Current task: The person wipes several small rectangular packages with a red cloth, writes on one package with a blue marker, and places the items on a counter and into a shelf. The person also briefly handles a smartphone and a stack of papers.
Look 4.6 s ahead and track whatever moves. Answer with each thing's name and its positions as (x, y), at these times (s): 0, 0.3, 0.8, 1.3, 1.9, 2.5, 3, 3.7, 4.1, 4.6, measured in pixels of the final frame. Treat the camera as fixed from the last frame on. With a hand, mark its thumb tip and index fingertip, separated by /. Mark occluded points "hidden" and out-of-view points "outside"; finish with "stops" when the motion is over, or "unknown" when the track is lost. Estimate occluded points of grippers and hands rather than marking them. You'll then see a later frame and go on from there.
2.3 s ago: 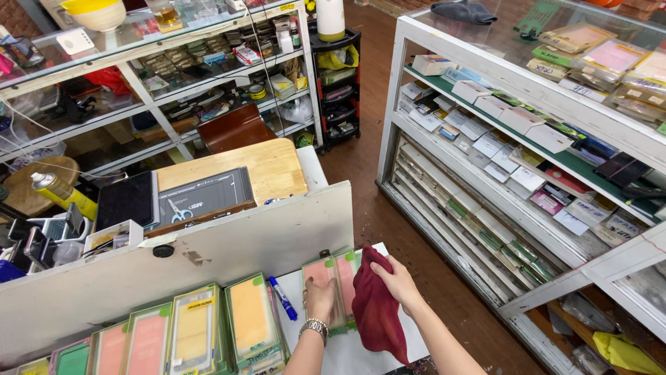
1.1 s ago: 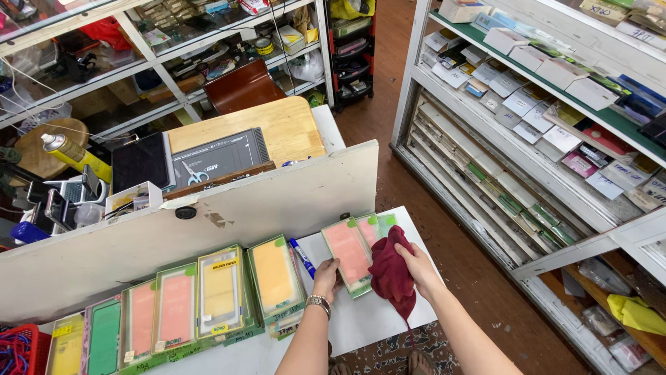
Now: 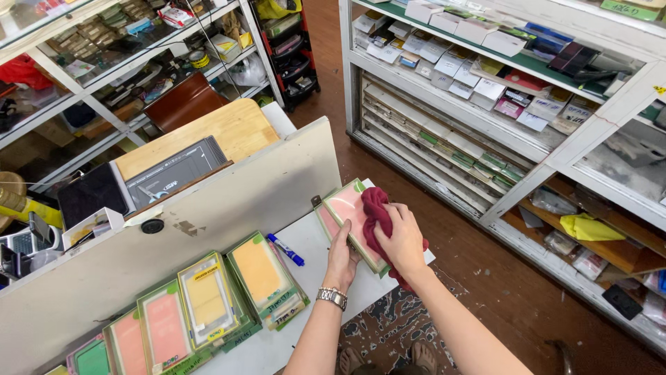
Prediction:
red cloth: (381, 224) (447, 231) (439, 245) (446, 227) (431, 240) (481, 226) (478, 240) (428, 238) (454, 244) (471, 244)
pink phone case package: (354, 221) (380, 227) (396, 223) (405, 220) (450, 272) (461, 274) (454, 279) (409, 215) (408, 228) (436, 234)
left hand: (348, 221)/(360, 218) (357, 221)/(367, 217) (389, 224)/(384, 217) (398, 221)/(403, 215) (407, 222)/(415, 221) (451, 272)/(438, 239) (446, 278)/(434, 243) (391, 214)/(386, 203) (397, 218)/(383, 207) (423, 225)/(411, 212)
right hand: (376, 226)/(381, 206) (448, 210)/(457, 196) (442, 222)/(448, 207) (442, 239)/(451, 212) (429, 253)/(432, 219) (472, 191)/(481, 188) (468, 198)/(471, 190) (428, 246)/(431, 221) (448, 238)/(450, 221) (473, 217)/(467, 207)

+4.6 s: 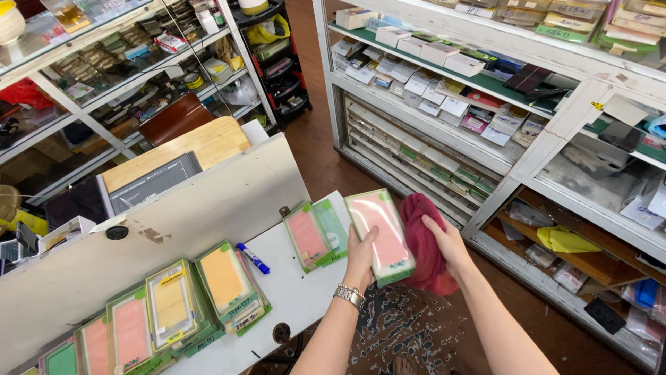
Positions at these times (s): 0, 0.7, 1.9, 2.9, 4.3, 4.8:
red cloth: (423, 246) (375, 265) (343, 260) (365, 235) (408, 253) (394, 223)
pink phone case package: (379, 235) (336, 229) (298, 269) (284, 265) stops
pink phone case package: (308, 236) (308, 236) (308, 236) (349, 218) (384, 267) (387, 258)
left hand: (377, 229)/(367, 218) (336, 227)/(325, 225) (291, 268)/(277, 263) (349, 229)/(356, 223) (371, 267)/(368, 236) (370, 259)/(366, 225)
right hand: (422, 220)/(420, 211) (375, 251)/(379, 231) (336, 241)/(333, 232) (361, 241)/(367, 223) (391, 234)/(388, 215) (394, 230)/(386, 205)

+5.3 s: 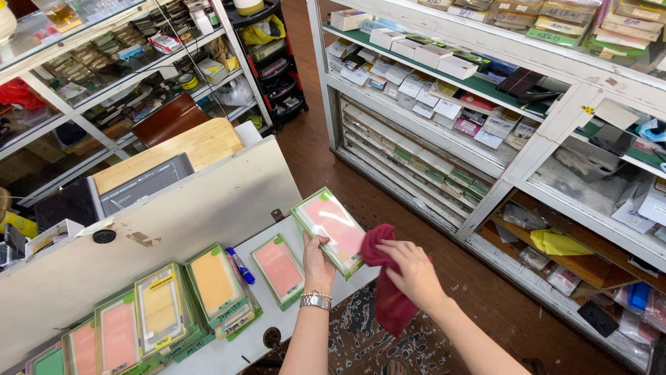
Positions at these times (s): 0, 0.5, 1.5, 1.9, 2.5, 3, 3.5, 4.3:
red cloth: (388, 279) (377, 258) (367, 272) (331, 306) (370, 263) (354, 273) (352, 229) (381, 224)
pink phone case package: (333, 229) (332, 229) (300, 259) (337, 246) (285, 266) (275, 268) stops
mint green phone case package: (309, 225) (309, 225) (309, 225) (309, 225) (309, 225) (320, 231) (332, 205) (365, 262)
left hand: (326, 241)/(314, 219) (326, 239)/(321, 222) (295, 264)/(289, 247) (331, 234)/(318, 230) (280, 259)/(261, 260) (324, 246)/(308, 250) (337, 235)/(342, 228) (356, 274)/(355, 247)
right hand: (388, 270)/(382, 243) (385, 257)/(373, 229) (372, 245)/(369, 233) (368, 233)/(341, 239) (361, 232)/(362, 233) (344, 249)/(345, 247) (344, 237)/(347, 216) (379, 216)/(378, 193)

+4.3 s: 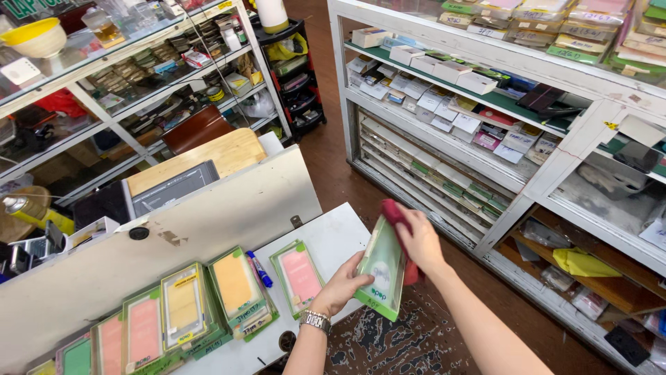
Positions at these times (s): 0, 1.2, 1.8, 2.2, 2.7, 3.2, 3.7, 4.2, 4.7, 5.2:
red cloth: (400, 231) (425, 270) (378, 278) (355, 253) (355, 249) (355, 249) (352, 261) (354, 257) (361, 257) (361, 257)
mint green phone case package: (383, 267) (396, 261) (300, 253) (299, 274) (305, 267) (297, 262) (293, 255) stops
left hand: (372, 279)/(372, 254) (375, 272)/(373, 269) (299, 267)/(286, 260) (295, 286)/(283, 290) (301, 280)/(299, 286) (294, 270)/(288, 267) (331, 244)/(331, 238) (319, 257)/(319, 253) (253, 285)/(255, 280) (249, 287)/(254, 282)
right hand: (397, 224)/(397, 201) (424, 234)/(420, 233) (374, 253)/(372, 245) (354, 235)/(355, 224) (326, 265)/(330, 258) (313, 269)/(324, 252) (347, 243)/(347, 236) (343, 243)/(340, 242) (287, 279)/(283, 272) (289, 274)/(288, 270)

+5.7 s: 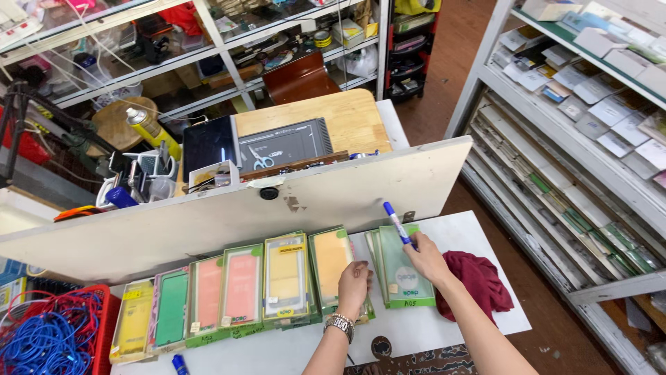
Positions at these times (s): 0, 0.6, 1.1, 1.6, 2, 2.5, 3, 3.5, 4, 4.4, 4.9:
mint green phone case package: (403, 266) (371, 267) stops
blue marker: (399, 226) (385, 241) (327, 258) (313, 281) stops
white and yellow phone case package: hidden hidden hidden hidden hidden hidden hidden (595, 232) (595, 232) (591, 234) (571, 241)
purple-topped stack of phone case packages: hidden hidden hidden hidden hidden hidden hidden hidden (568, 243) (567, 250) (546, 279)
left hand: (365, 267)/(368, 265) (345, 274)/(349, 270) (330, 265)/(334, 261) (454, 260)/(457, 258) (567, 280)/(571, 278) (615, 261)/(613, 256) (573, 236)/(563, 229) (561, 233)/(562, 224) (557, 229)/(550, 228) (572, 228)/(562, 231) (549, 250)/(541, 252)
right hand: (406, 245)/(411, 243) (389, 258)/(392, 248) (338, 278)/(345, 262) (487, 264)/(486, 253) (607, 301)/(602, 292) (634, 280)/(635, 279) (597, 259)/(609, 262) (578, 252)/(590, 252) (578, 257)/(578, 257) (594, 251)/(585, 254) (571, 275)/(559, 278)

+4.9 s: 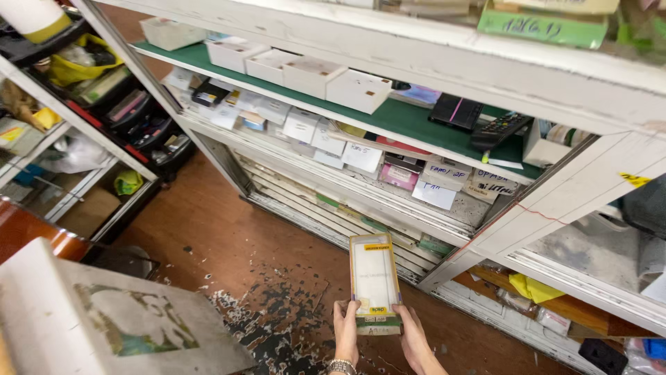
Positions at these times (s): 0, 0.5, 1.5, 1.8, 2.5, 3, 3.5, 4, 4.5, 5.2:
white and yellow phone case package: (373, 275) (291, 368) outside outside outside outside outside outside outside outside
purple-topped stack of phone case packages: (378, 326) outside outside outside outside stops
left hand: (356, 302)/(355, 303) outside outside outside outside outside outside outside outside outside
right hand: (398, 306)/(395, 306) outside outside outside outside outside outside outside outside outside

